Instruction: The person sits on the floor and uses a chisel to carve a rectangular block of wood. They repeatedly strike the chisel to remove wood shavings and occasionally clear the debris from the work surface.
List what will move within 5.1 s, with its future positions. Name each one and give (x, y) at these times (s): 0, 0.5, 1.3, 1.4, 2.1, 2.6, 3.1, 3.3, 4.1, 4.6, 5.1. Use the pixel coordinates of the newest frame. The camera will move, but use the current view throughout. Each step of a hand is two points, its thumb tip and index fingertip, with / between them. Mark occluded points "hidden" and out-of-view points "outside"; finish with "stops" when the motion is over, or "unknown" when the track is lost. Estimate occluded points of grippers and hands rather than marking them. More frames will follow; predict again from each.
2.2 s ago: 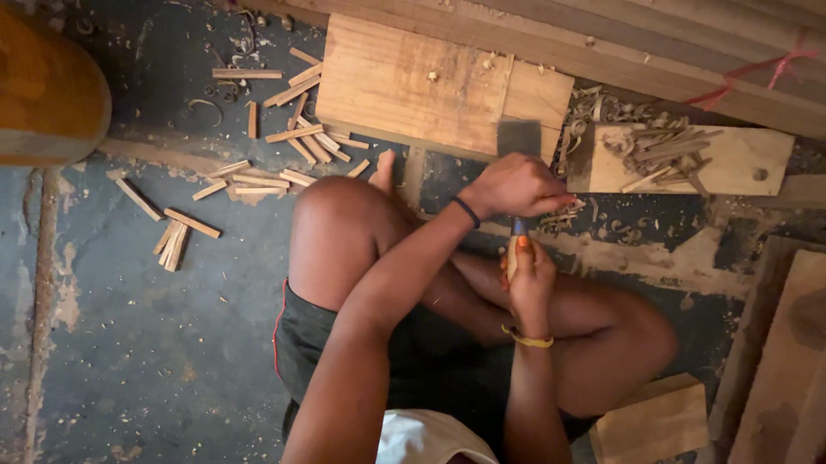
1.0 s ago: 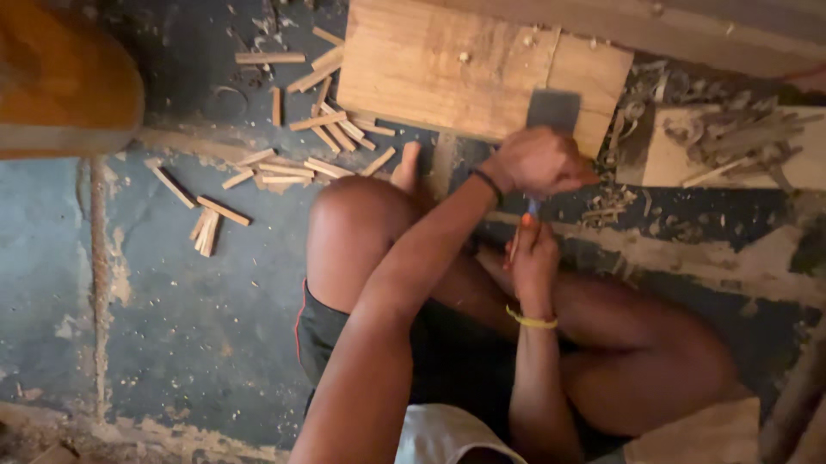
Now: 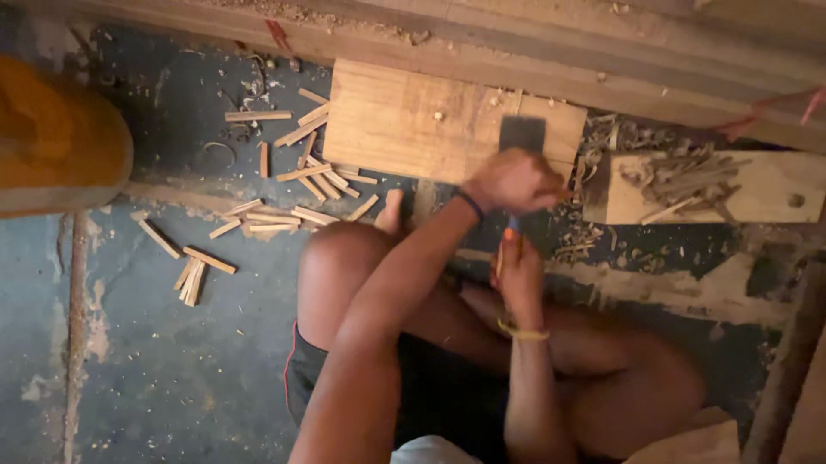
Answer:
wide chisel with wooden handle: (515, 198) (535, 178) (530, 194) (530, 191) (520, 174) (539, 178) (560, 218) (547, 215) (540, 219) (549, 238) (540, 237)
left hand: (561, 200)/(561, 196) (590, 168)/(570, 163) (574, 187)/(578, 188) (573, 182)/(577, 178) (564, 164)/(542, 162) (564, 161)/(555, 152) (512, 146)/(511, 112) (518, 150)/(516, 120) (515, 169)/(511, 126) (530, 172)/(528, 107) (584, 252)/(569, 233)
right hand: (512, 227)/(502, 251) (530, 199)/(517, 216) (533, 223)/(517, 244) (532, 219)/(517, 245) (516, 205)/(505, 223) (544, 200)/(519, 211) (544, 240)/(533, 252) (533, 238)/(527, 249) (527, 251)/(517, 254) (548, 270)/(532, 273) (549, 273)/(529, 278)

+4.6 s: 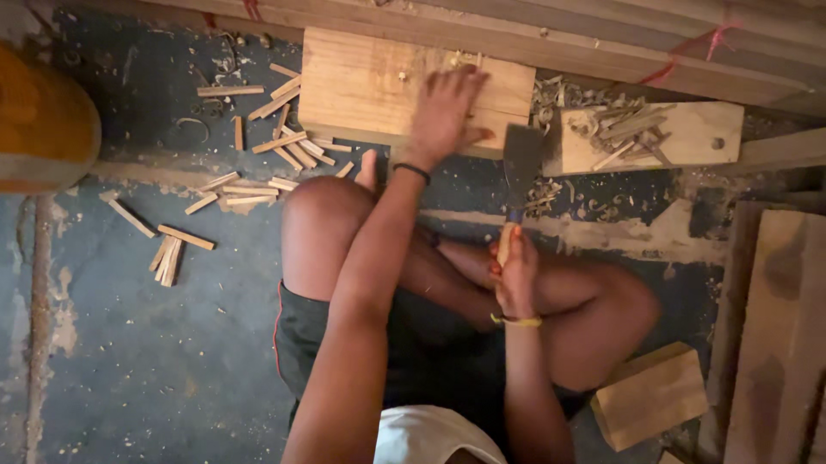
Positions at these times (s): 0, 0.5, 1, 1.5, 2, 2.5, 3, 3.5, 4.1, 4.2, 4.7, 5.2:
wide chisel with wooden handle: (516, 198) (507, 194) (497, 194) (489, 191) (485, 181) (482, 170) (488, 129) (493, 136) (510, 163) (513, 166) (520, 182) (524, 185)
left hand: (492, 134)/(485, 73) (548, 198)/(533, 185) (541, 184)/(522, 179) (533, 163)/(518, 170) (531, 164)/(506, 167) (526, 154)/(503, 156) (534, 108)/(514, 114) (532, 135)/(526, 128) (478, 120)/(477, 90) (478, 120)/(480, 93) (488, 121)/(491, 96) (497, 118)/(483, 64)
right hand: (518, 228)/(504, 235) (520, 228)/(502, 238) (514, 225)/(494, 237) (496, 221)/(484, 239) (486, 216)/(475, 232) (481, 202)/(470, 221) (490, 163)/(475, 186) (501, 160)/(481, 178) (512, 190)/(497, 206) (514, 188)/(499, 203) (525, 210)/(509, 226) (528, 215)/(512, 228)

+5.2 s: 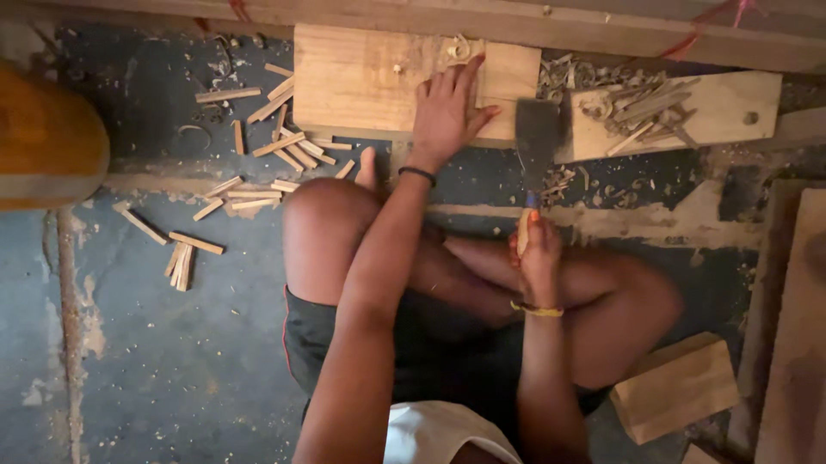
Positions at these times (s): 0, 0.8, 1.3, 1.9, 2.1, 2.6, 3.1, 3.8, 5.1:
wide chisel with wooden handle: (533, 180) (501, 180) (491, 160) (495, 122) (501, 122) (522, 171) (504, 171) (500, 146) (505, 145)
left hand: (501, 112)/(483, 53) (552, 158)/(535, 159) (538, 143)/(531, 145) (545, 84)/(535, 87) (563, 101)/(536, 99) (574, 173)/(555, 168) (547, 161)/(543, 157) (543, 139)/(544, 136) (557, 147)/(552, 119)
right hand: (537, 212)/(520, 225) (514, 214)/(496, 234) (497, 192)/(481, 213) (495, 150)/(478, 174) (514, 154)/(493, 175) (532, 204)/(512, 222) (511, 206)/(497, 227) (501, 178)/(489, 196) (509, 182)/(496, 206)

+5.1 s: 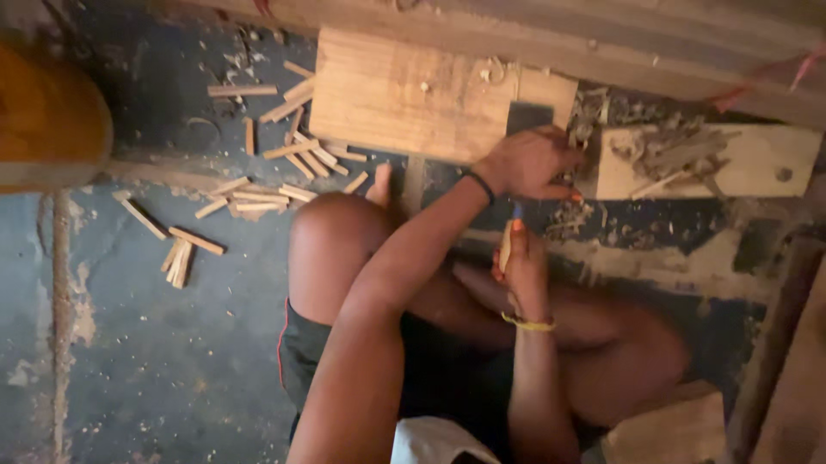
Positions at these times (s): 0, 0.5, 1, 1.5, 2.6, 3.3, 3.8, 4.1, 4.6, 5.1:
wide chisel with wooden handle: (521, 188) (518, 167) (530, 177) (524, 215) (560, 200) (476, 159) (512, 172) (499, 172) (507, 168) (521, 219)
long thin wooden stick: (516, 88) (516, 88) (516, 88) (516, 88) (475, 135) (486, 148) (643, 163) (730, 164) (746, 157) hidden
left hand: (575, 199)/(572, 170) (572, 176)/(570, 146) (574, 175)/(583, 139) (509, 138)/(481, 102) (468, 165)/(468, 150) (474, 179)/(470, 162) (598, 192)/(586, 185) (676, 174)/(666, 163) (675, 154)/(656, 136) (240, 290)/(231, 291)
right hand: (521, 226)/(505, 246) (515, 198)/(501, 220) (533, 204)/(508, 216) (513, 242)/(506, 254) (548, 217)/(534, 230) (461, 194)/(451, 199) (477, 212)/(478, 214) (469, 210)/(471, 215) (476, 197)/(477, 205) (494, 239)/(491, 247)

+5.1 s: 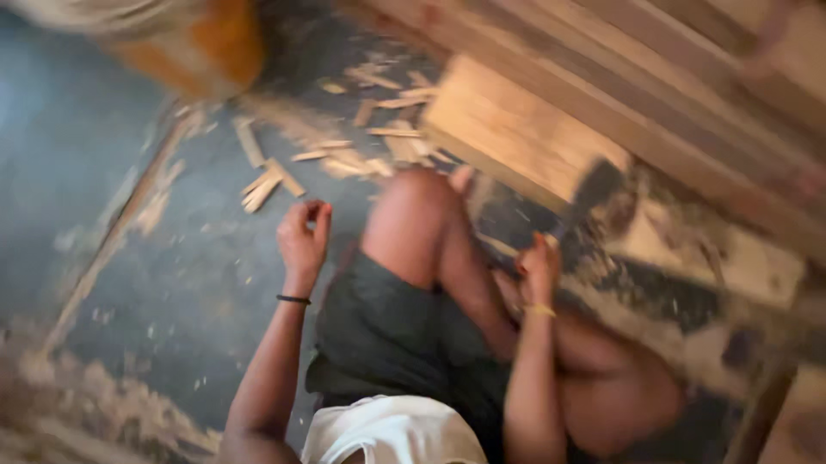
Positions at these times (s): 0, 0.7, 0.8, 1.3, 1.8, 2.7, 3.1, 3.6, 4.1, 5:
wide chisel with wooden handle: (568, 220) (554, 184) (552, 184) (564, 177) (563, 189) (559, 188) (559, 197) (571, 201) (568, 207) (566, 192)
short wooden stick: hidden hidden hidden hidden (309, 151) hidden hidden (552, 117) (566, 100) (568, 104)
left hand: (328, 205)/(320, 204) (224, 173)/(215, 165) (217, 160)/(211, 151) (238, 143)/(236, 129) (305, 155)/(294, 150) (560, 109)/(543, 106) (576, 108)/(546, 95) (557, 122)/(550, 114) (568, 128)/(564, 104) (613, 195)/(592, 192)
right hand: (540, 235)/(536, 244) (529, 190)/(530, 205) (528, 191)/(527, 205) (534, 188)/(535, 202) (532, 204)/(535, 213) (539, 213)/(531, 224) (540, 219)/(532, 226) (556, 229)/(550, 231) (568, 234)/(551, 242) (568, 228)/(550, 237)

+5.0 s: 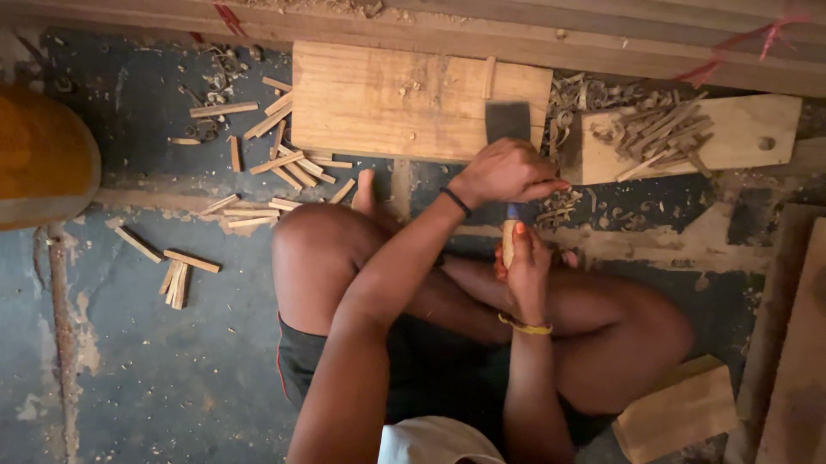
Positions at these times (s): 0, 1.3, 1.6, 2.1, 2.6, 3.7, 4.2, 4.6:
wide chisel with wooden handle: (511, 187) (500, 178) (500, 159) (497, 149) (526, 182) (529, 191) (535, 188) (522, 188)
left hand: (562, 190)/(539, 185) (549, 168)/(534, 166) (550, 151)/(534, 149) (559, 138)/(533, 131) (572, 184)/(560, 176) (507, 118)/(504, 85) (476, 98)/(470, 64) (484, 101)/(472, 61)
right hand: (522, 224)/(506, 235) (501, 213)/(487, 233) (498, 196)/(485, 214) (498, 173)/(483, 190) (536, 210)/(516, 229) (536, 221)/(520, 234) (540, 218)/(523, 230) (529, 221)/(514, 232)

